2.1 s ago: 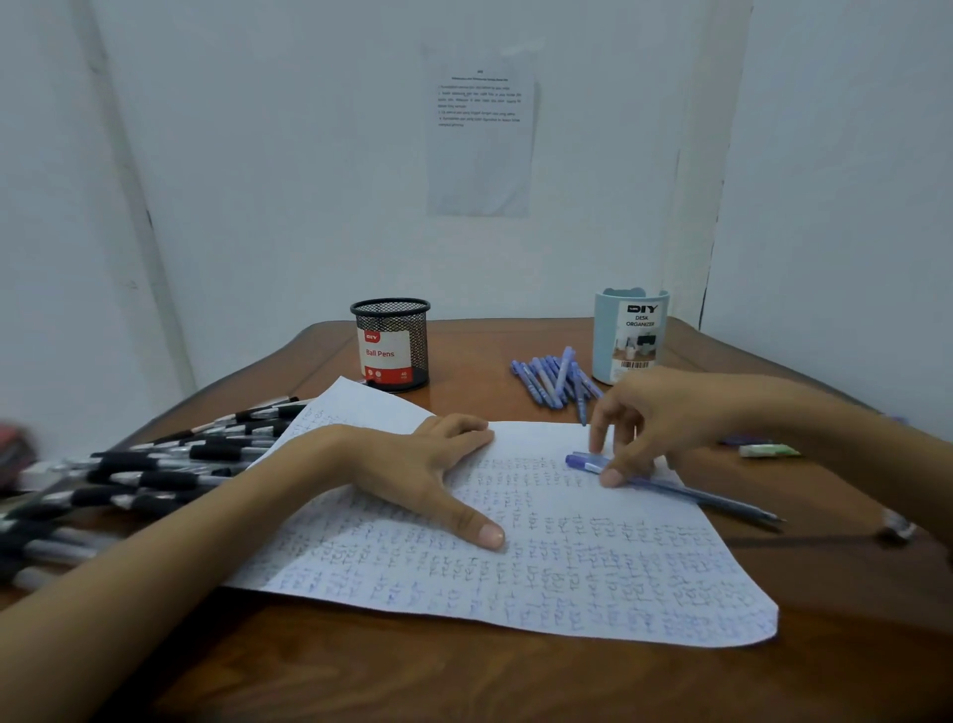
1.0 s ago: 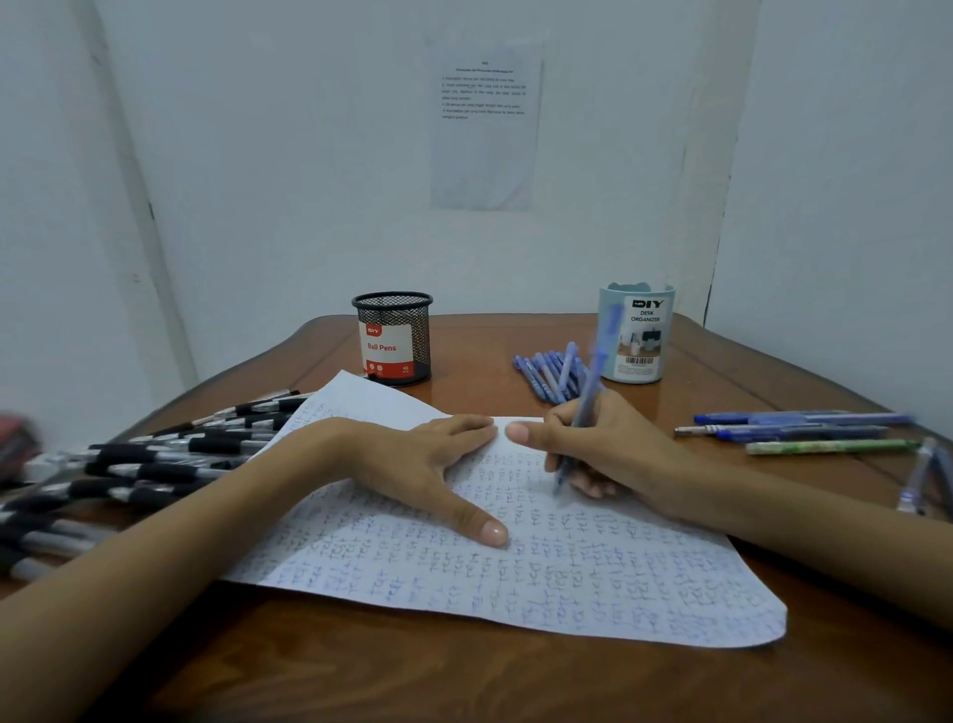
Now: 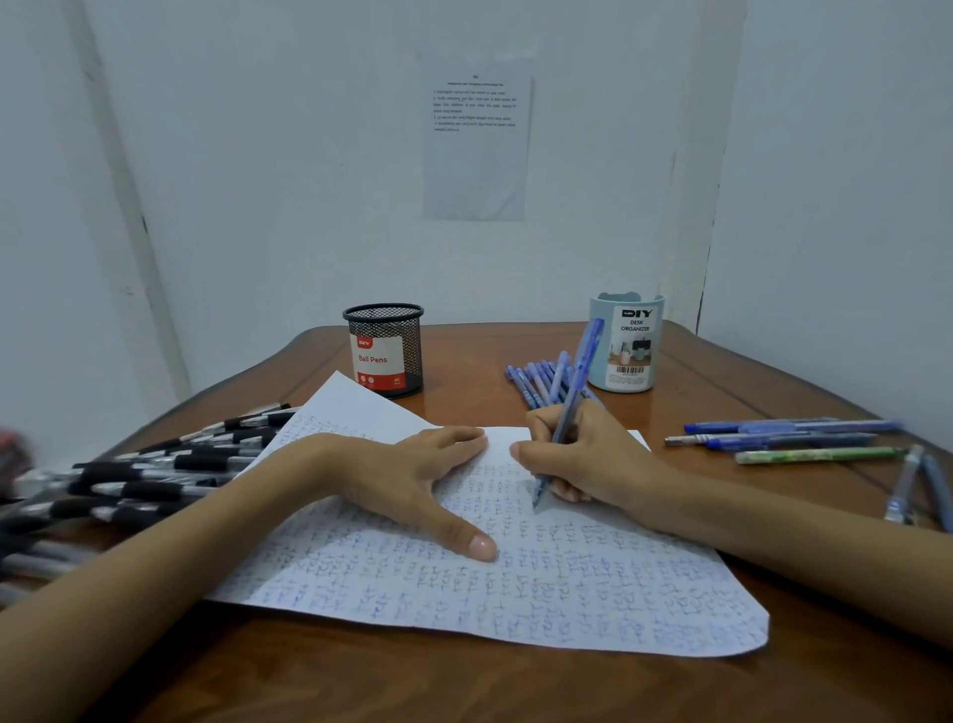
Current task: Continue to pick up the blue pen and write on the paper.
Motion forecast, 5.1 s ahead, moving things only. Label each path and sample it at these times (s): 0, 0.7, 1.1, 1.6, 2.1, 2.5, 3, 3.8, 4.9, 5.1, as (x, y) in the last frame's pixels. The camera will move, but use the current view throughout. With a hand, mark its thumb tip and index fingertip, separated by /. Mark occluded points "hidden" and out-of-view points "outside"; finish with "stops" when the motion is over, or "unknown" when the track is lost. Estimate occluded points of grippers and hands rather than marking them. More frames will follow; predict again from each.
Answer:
blue retractable pen: (569, 410) (568, 407) (570, 404) (605, 422) (617, 434) (582, 383) (590, 390) (590, 390) hidden hidden
blue retractable pen: (752, 425) (752, 425) (752, 425) (752, 425) (752, 425) (752, 425) (752, 425) (745, 361) (617, 420) (592, 399)
left hand: (494, 572)/(495, 442) (485, 546)/(494, 436) (483, 544)/(496, 436) (485, 542)/(495, 433) (483, 544)/(497, 437) (500, 548)/(496, 436) (494, 548)/(499, 439) stops
right hand: (508, 451)/(553, 462) (510, 445)/(554, 457) (510, 442)/(554, 456) (549, 363)/(550, 389) (565, 366)/(546, 391) (561, 362)/(566, 360) (725, 390)/(689, 391) (702, 358)/(702, 357) (567, 387)/(594, 403) (558, 356)/(515, 408)

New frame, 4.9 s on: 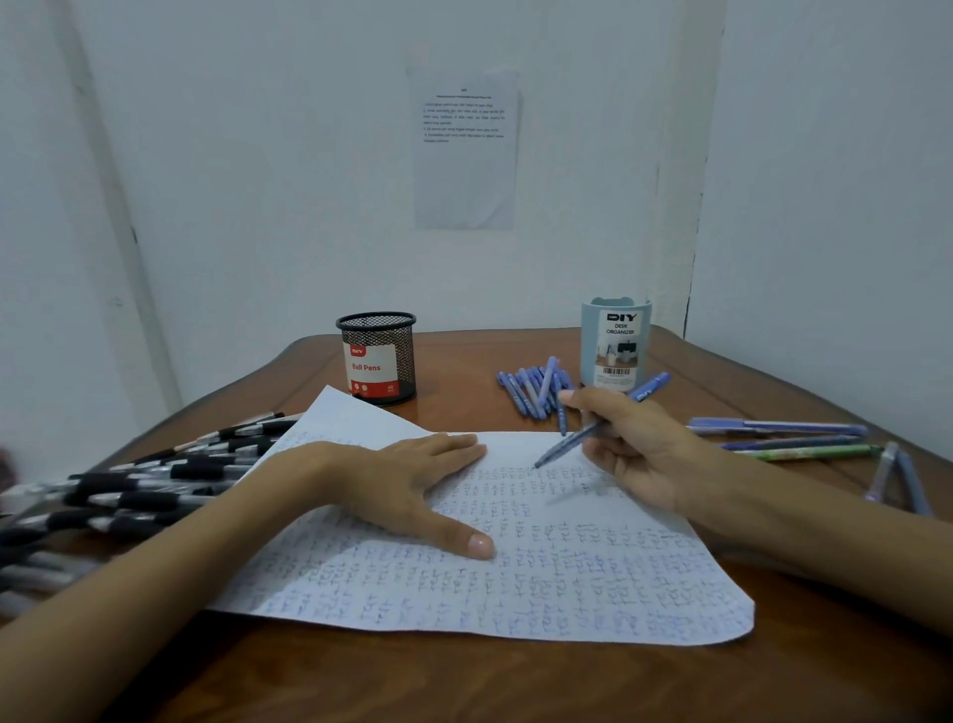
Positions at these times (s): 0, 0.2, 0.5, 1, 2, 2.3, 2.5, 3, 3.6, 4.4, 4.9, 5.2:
blue retractable pen: (603, 422) (579, 402) (586, 413) (578, 416) (585, 413) (584, 413) (589, 407) (603, 419) (598, 422) (527, 381) (479, 407) (479, 407)
light blue stick pen: (786, 426) (786, 426) (786, 426) (786, 426) (786, 426) (786, 426) (786, 426) (786, 426) (786, 426) (786, 426) (859, 423) (834, 353)
translucent blue pen cap: (715, 425) (715, 425) (715, 425) (715, 425) (715, 425) (715, 425) (715, 425) (715, 425) (715, 425) (715, 425) (710, 414) (650, 349)
right hand: (557, 391)/(583, 407) (547, 362)/(507, 413) (496, 435)/(566, 457) (508, 451)/(562, 464) (503, 441)/(557, 459) (508, 441)/(558, 458) (500, 423)/(557, 453) (552, 372)/(543, 383) (565, 367)/(535, 412) (602, 377)/(594, 370) (711, 422)/(702, 403) (644, 353)/(634, 336)

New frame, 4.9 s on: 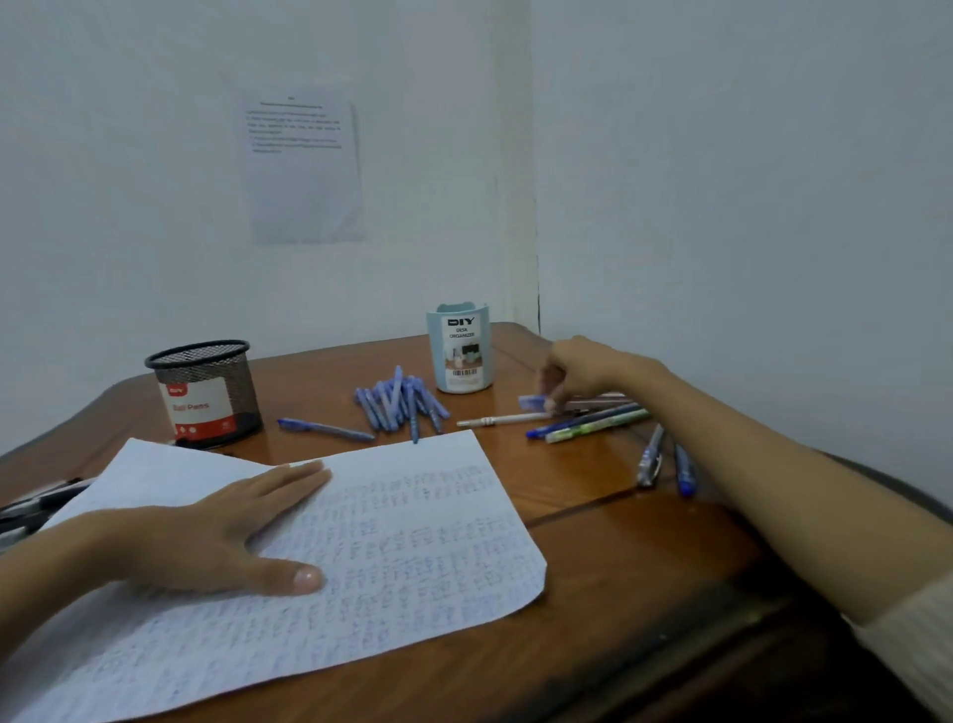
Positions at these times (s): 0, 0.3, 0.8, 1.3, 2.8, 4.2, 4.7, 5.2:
light blue stick pen: (584, 402) (515, 356) (485, 409) (449, 397) (328, 453) (360, 433) (407, 403) (383, 437)
translucent blue pen cap: (535, 402) (471, 352) (419, 428) (406, 460) (406, 460) (406, 460) (406, 460) (365, 473)
left hand: (323, 587)/(349, 464) (311, 588)/(347, 467) (314, 577)/(344, 468) (310, 580)/(341, 471) (302, 579)/(342, 470) (320, 590)/(339, 471) (328, 528)/(340, 465) (347, 484)/(347, 451)
right hand: (545, 407)/(538, 391) (476, 355)/(469, 340) (419, 421)/(414, 400) (439, 364)/(417, 369) (332, 474)/(386, 483) (367, 459)/(401, 466) (390, 404)/(394, 415) (369, 470)/(383, 452)

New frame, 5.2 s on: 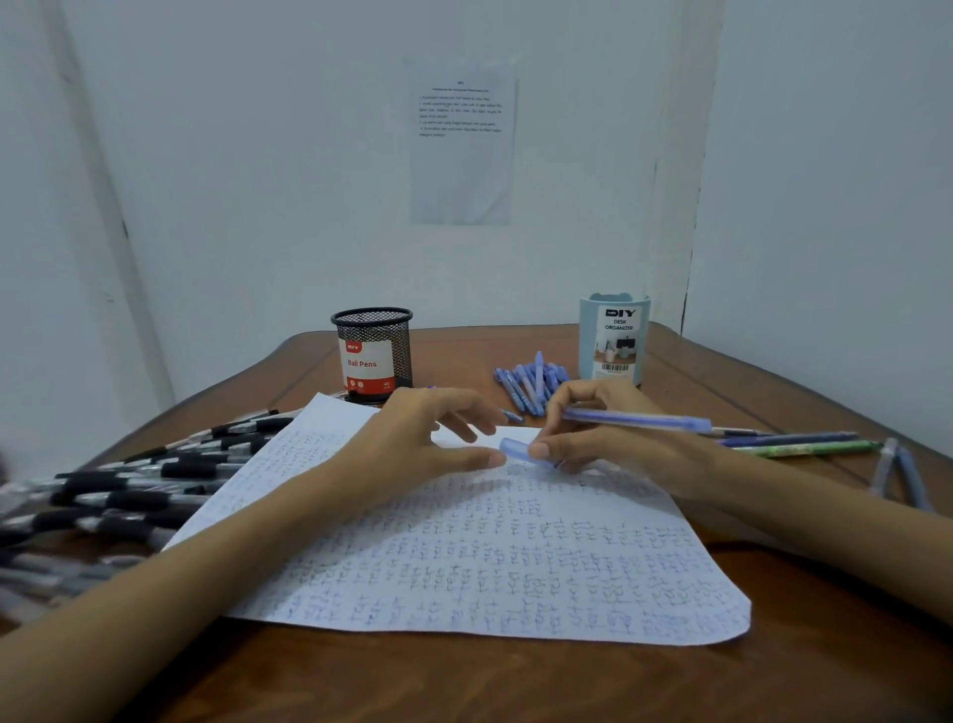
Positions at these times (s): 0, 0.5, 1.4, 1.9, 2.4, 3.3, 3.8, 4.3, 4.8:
light blue stick pen: (625, 419) (626, 406) (595, 415) (589, 421) (587, 420) (568, 344) (552, 377) hidden hidden
translucent blue pen cap: (526, 453) (518, 419) (455, 391) (463, 398) (497, 418) (535, 335) (523, 368) hidden hidden
blue retractable pen: (785, 438) (785, 438) (785, 438) (785, 438) (785, 438) (785, 438) (785, 438) (785, 438) (806, 452)
left hand: (510, 460)/(511, 427) (502, 412)/(521, 409) (447, 380)/(463, 375) (453, 387)/(471, 388) (479, 417)/(492, 414) (484, 494)/(498, 460) (473, 512)/(498, 454) (477, 527)/(498, 475) (478, 528)/(497, 472)
right hand: (530, 451)/(545, 435) (535, 382)/(529, 411) (533, 402)/(541, 400) (522, 411)/(530, 406) (521, 423)/(540, 418) (548, 339)/(539, 341) (542, 367)/(522, 351) (722, 422)/(708, 424) (697, 428)/(688, 426)

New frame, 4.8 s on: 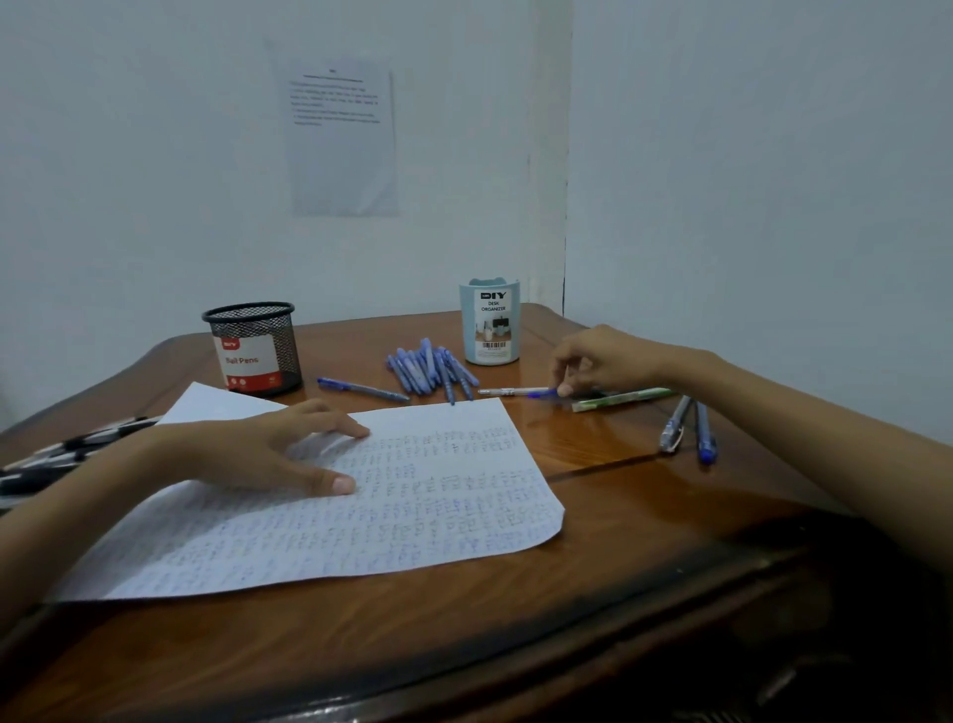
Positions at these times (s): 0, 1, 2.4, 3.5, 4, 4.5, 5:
blue retractable pen: (593, 389) (450, 305) (415, 381) (419, 376) (413, 371) (443, 366) (452, 361)
left hand: (351, 490)/(381, 447) (357, 480)/(383, 433) (359, 482)/(386, 432) (370, 483)/(383, 434) (356, 480)/(383, 431) (378, 452)/(387, 427) (379, 453)/(388, 422)
right hand: (556, 389)/(550, 389) (446, 220)/(443, 283) (383, 428)/(431, 433) (395, 419)/(435, 425) (379, 407)/(430, 422) (443, 328)/(437, 353) (447, 325)/(433, 356)

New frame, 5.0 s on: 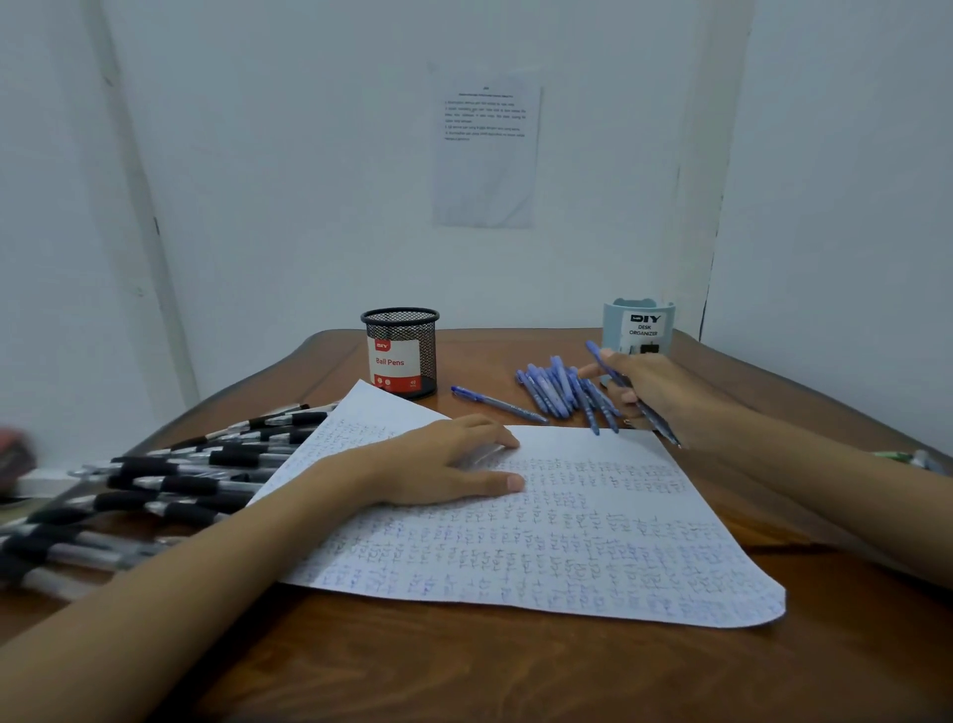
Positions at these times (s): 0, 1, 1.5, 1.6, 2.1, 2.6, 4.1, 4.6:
blue retractable pen: (633, 394) (542, 415) stops
blue retractable pen: outside outside outside outside (833, 327) (637, 364) (602, 423) (602, 423)
left hand: (524, 478)/(528, 443) (536, 481)/(531, 447) (526, 494)/(517, 446) (519, 492)/(514, 447) (557, 507)/(528, 457) (521, 492)/(517, 461) (514, 514)/(514, 464) (513, 515)/(513, 464)
right hand: (597, 347)/(576, 378) (670, 383)/(646, 397) outside/(940, 525) outside/(916, 535) (796, 283)/(777, 214) (616, 308)/(618, 300) (532, 460)/(575, 479) (531, 456)/(573, 478)

